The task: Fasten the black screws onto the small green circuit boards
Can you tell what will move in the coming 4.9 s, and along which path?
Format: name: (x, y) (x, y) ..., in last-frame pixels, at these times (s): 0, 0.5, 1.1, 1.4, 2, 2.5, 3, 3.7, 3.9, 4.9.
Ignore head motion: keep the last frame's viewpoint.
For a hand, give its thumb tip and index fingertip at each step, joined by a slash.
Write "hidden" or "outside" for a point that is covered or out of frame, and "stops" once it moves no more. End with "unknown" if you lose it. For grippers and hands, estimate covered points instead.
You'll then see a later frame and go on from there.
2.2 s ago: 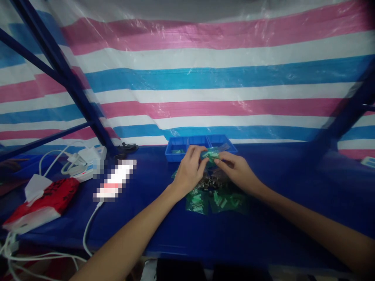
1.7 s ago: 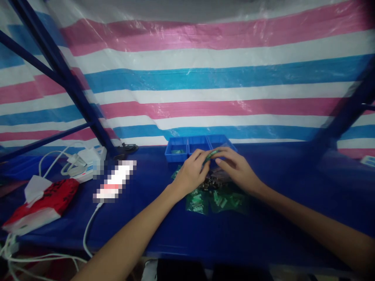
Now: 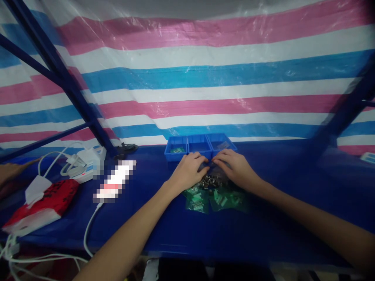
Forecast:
small clear bag of metal parts: (210, 165) (210, 157) (210, 159) (211, 159) (211, 157) (212, 155) (226, 141) (222, 147) stops
small black screw: hidden hidden hidden hidden hidden hidden hidden hidden (208, 182) (211, 163)
left hand: (209, 168)/(209, 163) (207, 161)/(211, 153) (208, 159)/(210, 158) (210, 163)/(211, 154) (206, 161)/(211, 155) (207, 160)/(210, 157) (203, 159)/(208, 149) (201, 158)/(206, 154) (201, 159)/(205, 155) (211, 168)/(210, 165)
right hand: (216, 160)/(212, 164) (215, 159)/(213, 156) (216, 159)/(212, 159) (216, 160)/(215, 163) (219, 159)/(212, 161) (219, 159)/(212, 154) (227, 142)/(228, 139) (211, 180)/(209, 183) (211, 183)/(208, 184) (214, 161)/(212, 162)

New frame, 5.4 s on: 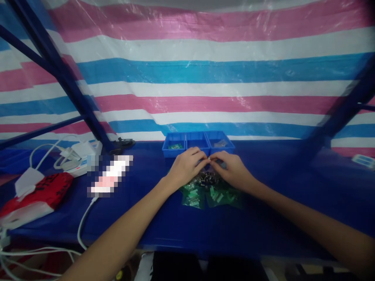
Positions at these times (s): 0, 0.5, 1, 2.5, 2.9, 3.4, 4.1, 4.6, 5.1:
small black screw: (209, 161) (209, 160) (209, 158) (208, 151) hidden hidden hidden hidden hidden
small clear bag of metal parts: hidden hidden hidden hidden hidden (198, 165) (202, 162) (207, 156) (207, 155)
left hand: (210, 161)/(206, 162) (207, 163)/(207, 163) (206, 160)/(209, 158) (204, 157)/(203, 158) (200, 162)/(197, 161) (199, 156)/(199, 159) (202, 153)/(203, 154) (200, 158)/(207, 151) (205, 157)/(207, 150)
right hand: (212, 162)/(209, 162) (211, 162)/(211, 166) (211, 162)/(213, 169) (210, 151)/(208, 153) (207, 148)/(204, 147) (206, 169)/(204, 168) (210, 162)/(203, 158) (215, 152)/(211, 151) (212, 158)/(210, 161)

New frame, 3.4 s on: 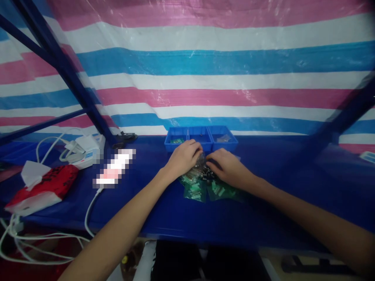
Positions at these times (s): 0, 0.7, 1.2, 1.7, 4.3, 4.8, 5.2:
small clear bag of metal parts: (200, 159) (204, 157) (209, 151) (210, 149) hidden hidden hidden
left hand: (201, 151)/(201, 153) (204, 148)/(205, 149) (202, 153)/(210, 146) (208, 152)/(210, 144) unknown
right hand: (208, 163)/(206, 163) (213, 157)/(206, 153) (218, 147)/(213, 146) (214, 152)/(213, 156) (206, 169)/(199, 164) stops

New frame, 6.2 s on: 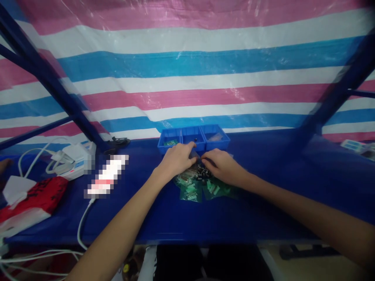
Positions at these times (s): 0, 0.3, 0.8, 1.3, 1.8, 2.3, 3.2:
small clear plastic parts bag: (195, 157) (199, 154) (204, 152) (206, 146) (207, 146) (205, 146) (211, 139)
left hand: (195, 158)/(196, 146) (199, 157)/(201, 148) (205, 156)/(206, 144) (202, 150)/(205, 139) (202, 153)/(207, 144) (202, 148)/(204, 141) (201, 154)/(204, 152)
right hand: (203, 161)/(202, 165) (207, 157)/(201, 154) (209, 152)/(205, 153) (211, 146)/(209, 151) (210, 145)/(210, 138) (208, 147)/(207, 151) (217, 144)/(213, 145)

